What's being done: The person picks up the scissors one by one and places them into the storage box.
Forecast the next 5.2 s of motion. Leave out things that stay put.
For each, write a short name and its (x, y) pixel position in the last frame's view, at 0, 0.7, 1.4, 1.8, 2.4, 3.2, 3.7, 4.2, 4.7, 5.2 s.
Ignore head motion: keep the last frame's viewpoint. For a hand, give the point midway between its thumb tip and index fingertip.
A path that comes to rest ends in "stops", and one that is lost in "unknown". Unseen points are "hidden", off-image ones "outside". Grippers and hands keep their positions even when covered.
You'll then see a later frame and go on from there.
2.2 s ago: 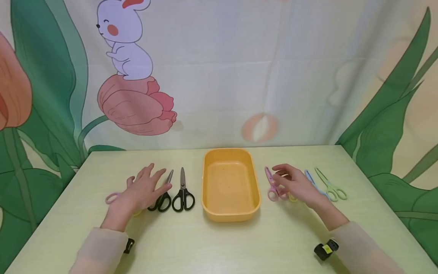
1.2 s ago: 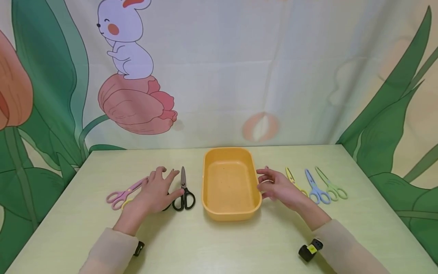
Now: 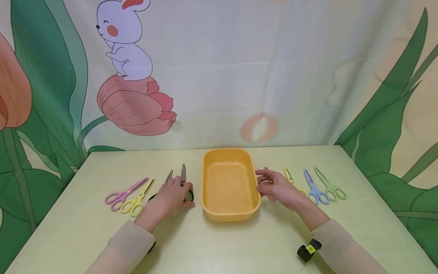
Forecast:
black-handled scissors: (183, 186) (184, 184) (182, 173) (182, 167) (192, 162) (220, 171) (231, 179) (234, 185) stops
left hand: (190, 190) (192, 188) (189, 179) (190, 172) (198, 168) (224, 179) (232, 186) (236, 188) (239, 190) (237, 180)

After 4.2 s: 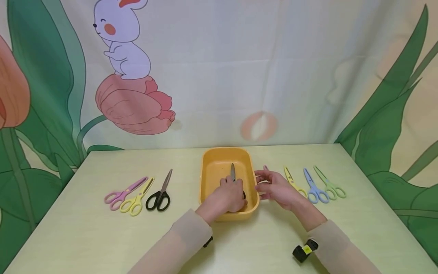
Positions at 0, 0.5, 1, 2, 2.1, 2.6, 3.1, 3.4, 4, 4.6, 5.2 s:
black-handled scissors: (163, 191) (163, 191) (163, 191) (163, 191) (163, 191) (163, 191) (163, 191) (165, 188) (169, 184) stops
left hand: (235, 187) (239, 189) (236, 179) (211, 175) (207, 174) (189, 175) (177, 186) (180, 189) (184, 187) (176, 189) (177, 189)

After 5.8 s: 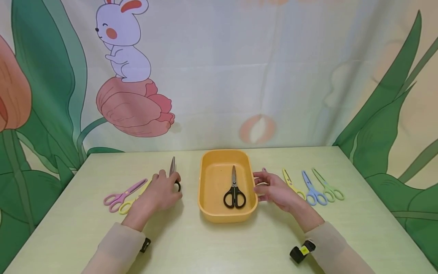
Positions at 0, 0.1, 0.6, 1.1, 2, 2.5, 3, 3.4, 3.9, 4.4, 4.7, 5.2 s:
black-handled scissors: (171, 176) (172, 173) (178, 171) (183, 166) (203, 163) (211, 164) (220, 166) (223, 172) (221, 179) (220, 184) stops
left hand: (179, 181) (181, 180) (185, 176) (190, 172) (208, 171) (214, 173) (222, 175) (225, 178) (222, 182) (223, 185) (224, 187) (222, 190)

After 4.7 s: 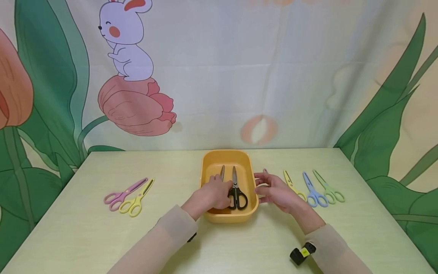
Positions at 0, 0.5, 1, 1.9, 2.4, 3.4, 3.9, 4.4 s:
yellow scissors: (138, 199) (138, 199) (138, 199) (138, 199) (143, 195) (153, 189) stops
left hand: (225, 187) (222, 190) (224, 187) (201, 174) (178, 181) (171, 188) (165, 189) (163, 191)

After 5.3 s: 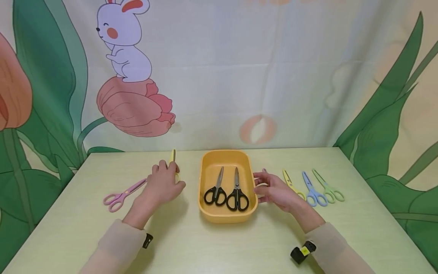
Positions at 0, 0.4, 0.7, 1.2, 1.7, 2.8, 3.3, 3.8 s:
yellow scissors: (172, 167) (206, 162) (224, 169) (236, 184) (240, 188) stops
left hand: (179, 173) (208, 172) (224, 178) (235, 185) (241, 190) (182, 173) (155, 180) (152, 186)

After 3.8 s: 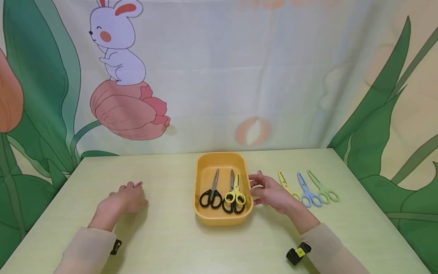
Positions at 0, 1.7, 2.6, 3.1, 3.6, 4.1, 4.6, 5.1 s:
pink scissors: (126, 194) (133, 190) (149, 177) (162, 171) (178, 167) (195, 165) (213, 170) (223, 176)
left hand: (147, 189) (145, 189) (160, 183) (172, 176) (185, 173) (199, 174) (214, 179) (225, 179)

